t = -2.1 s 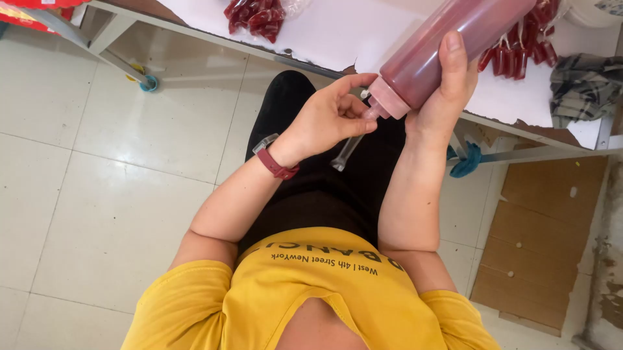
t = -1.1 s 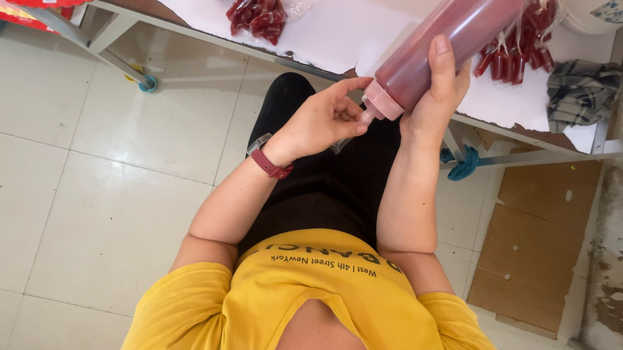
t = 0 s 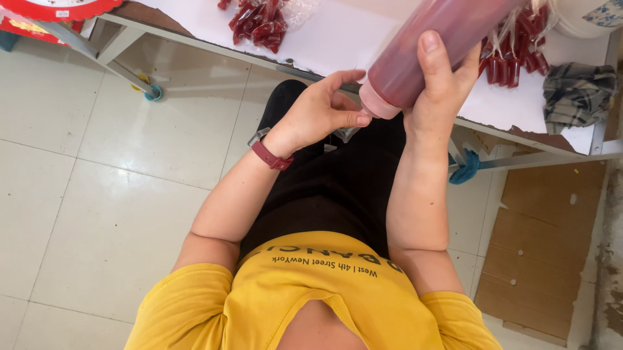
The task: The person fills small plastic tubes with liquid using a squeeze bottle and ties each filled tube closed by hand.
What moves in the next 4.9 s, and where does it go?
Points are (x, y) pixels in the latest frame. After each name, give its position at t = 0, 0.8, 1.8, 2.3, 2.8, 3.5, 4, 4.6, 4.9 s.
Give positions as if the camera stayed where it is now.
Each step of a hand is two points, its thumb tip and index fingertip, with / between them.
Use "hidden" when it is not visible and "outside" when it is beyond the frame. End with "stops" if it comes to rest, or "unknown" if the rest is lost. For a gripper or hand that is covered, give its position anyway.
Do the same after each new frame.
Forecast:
squeeze bottle of red liquid: (430, 49) (435, 49) (451, 49) (446, 50) (459, 44) (467, 46) (469, 48) (404, 29) outside
small clear plastic tube: (348, 134) (356, 132) (366, 131) (361, 136) (365, 134) (369, 136) (369, 139) (294, 83) (272, 88)
left hand: (363, 119)/(363, 74) (369, 120)/(378, 69) (378, 121)/(390, 69) (378, 125)/(392, 69) (383, 121)/(396, 62) (385, 120)/(399, 65) (387, 120)/(399, 70) (287, 62)/(276, 14) (266, 63)/(255, 21)
right hand: (430, 44)/(452, 7) (428, 36)/(455, 3) (437, 37)/(471, 3) (433, 38)/(469, 6) (450, 31)/outside (455, 26)/outside (468, 30)/(494, 2) (408, 35)/(378, 28) (412, 21)/(352, 24)

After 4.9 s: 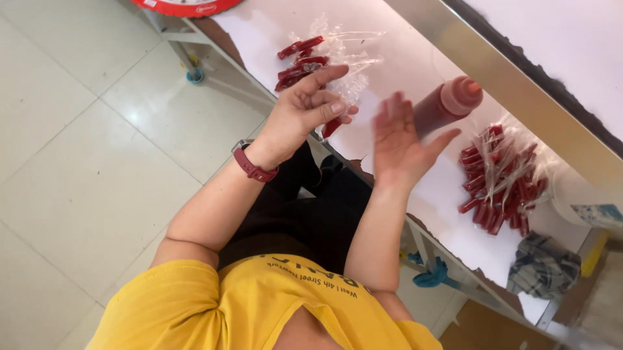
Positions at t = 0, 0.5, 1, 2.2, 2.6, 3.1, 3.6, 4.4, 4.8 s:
small clear plastic tube: (332, 125) (366, 187) (361, 198) (358, 163) (370, 161) (365, 171) (358, 166) (359, 179) (364, 238)
left hand: (339, 106)/(344, 71) (379, 156)/(389, 173) (379, 180)/(386, 193) (356, 137)/(365, 149) (370, 141)/(377, 145) (370, 151)/(375, 154) (370, 161)/(376, 162) (349, 179)/(347, 174) (371, 214)/(378, 215)
right hand: (456, 127)/(408, 106) (421, 125)/(408, 123) (447, 121)/(431, 123) (391, 167)/(350, 163) (366, 169)/(382, 159) (386, 171)/(356, 167) (381, 174)/(364, 163) (358, 187)/(368, 166) (361, 185)/(355, 187)

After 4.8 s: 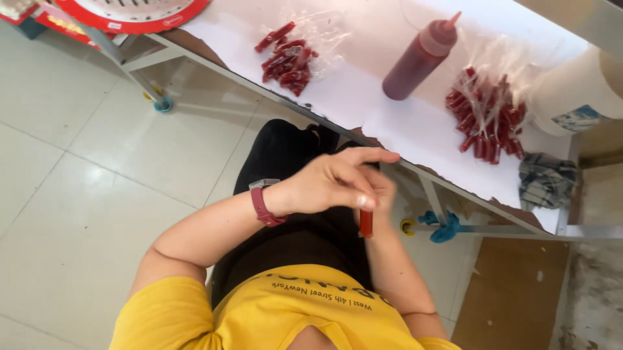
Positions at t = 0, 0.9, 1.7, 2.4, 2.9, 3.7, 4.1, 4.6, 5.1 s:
small clear plastic tube: (366, 220) (331, 163) (339, 170) (366, 184) (360, 191) (384, 184) (359, 168) (361, 158) (361, 167)
left hand: (364, 194)/(371, 194) (300, 154)/(310, 153) (318, 167)/(321, 168) (362, 179)/(351, 177) (375, 196)/(362, 191) (367, 163)/(373, 156) (363, 143)/(368, 136) (364, 150)/(366, 140) (360, 143)/(358, 124)
right hand: (350, 172)/(346, 175) (309, 178)/(327, 158) (321, 173)/(327, 170) (416, 197)/(398, 197) (460, 167)/(449, 176) (365, 169)/(354, 164) (374, 159)/(396, 140) (372, 153)/(372, 155) (363, 153)/(367, 155)

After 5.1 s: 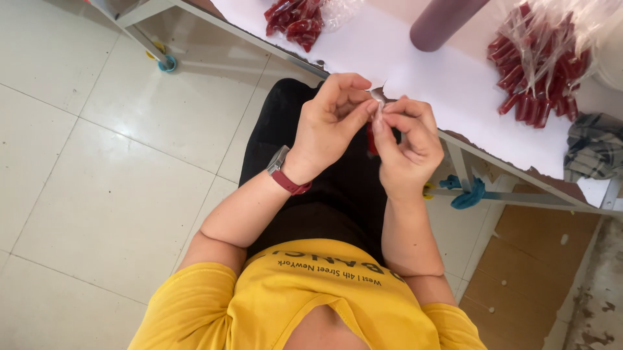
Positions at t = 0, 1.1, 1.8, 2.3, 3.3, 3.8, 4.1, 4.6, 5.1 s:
small clear plastic tube: (373, 138) (378, 145) (402, 164) (490, 96) stops
small clear plastic tube: hidden hidden hidden hidden (327, 34) (352, 75) (358, 113) (377, 137) (407, 120)
left hand: (372, 107)/(371, 84) (386, 140)/(393, 137) (408, 169)/(415, 164) (366, 136)/(372, 124) (278, 60)/(284, 48) (358, 97)/(369, 83) (357, 86)/(393, 87) (405, 114)/(419, 116) (403, 134)/(417, 116)
right hand: (375, 118)/(380, 121) (431, 123)/(428, 121) (508, 124)/(504, 124) (399, 59)/(400, 75) (327, 15)/(327, 24) (391, 12)/(388, 12) (423, 38)/(420, 34) (449, 38)/(445, 39) (503, 53)/(492, 52)

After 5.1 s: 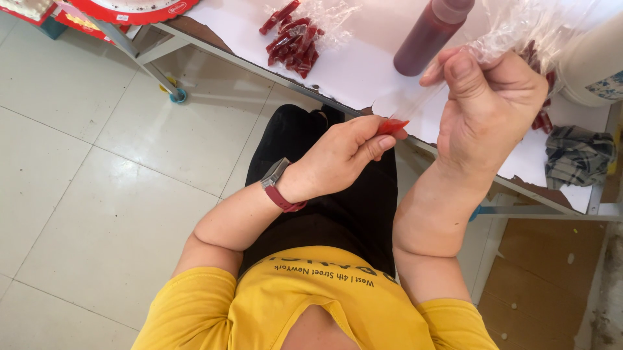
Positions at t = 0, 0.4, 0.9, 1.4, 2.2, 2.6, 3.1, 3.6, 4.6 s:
small clear plastic tube: (391, 126) (382, 143) (380, 146) (391, 161) (355, 109) (357, 113) (357, 111) (355, 123) (316, 133)
left hand: (390, 140)/(403, 124) (380, 98)/(418, 111) (403, 117)/(428, 123) (401, 139)/(415, 152) (335, 77)/(353, 94) (342, 85)/(361, 98) (351, 91)/(363, 94) (364, 106)/(371, 109) (320, 124)/(328, 125)
right hand: (467, 62)/(461, 62) (443, 68)/(438, 68) (442, 68)/(433, 76) (467, 65)/(450, 73) (400, 105)/(347, 118) (389, 110)/(348, 115) (378, 111)/(354, 102) (356, 141)/(364, 125) (391, 140)/(401, 134)

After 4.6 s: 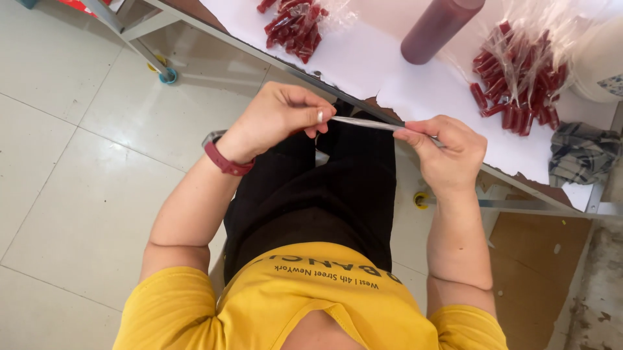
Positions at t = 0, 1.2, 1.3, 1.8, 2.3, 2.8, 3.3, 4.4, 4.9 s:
small clear plastic tube: (319, 122) (339, 110) (338, 110) (350, 119) (358, 119) (362, 130) (368, 157) (354, 128) (378, 111)
left hand: (325, 113)/(332, 113) (333, 103)/(349, 106) (331, 103)/(347, 105) (348, 115)/(355, 121) (355, 118)/(354, 115) (366, 131)/(355, 130) (376, 160)/(362, 150) (377, 111)/(387, 105) (380, 103)/(387, 97)
right hand: (398, 133)/(409, 126) (339, 115)/(342, 105) (339, 113)/(342, 107) (358, 119)/(361, 117) (352, 141)/(358, 141) (413, 145)/(408, 142) (488, 118)/(475, 125) (418, 102)/(407, 99) (376, 113)/(386, 111)

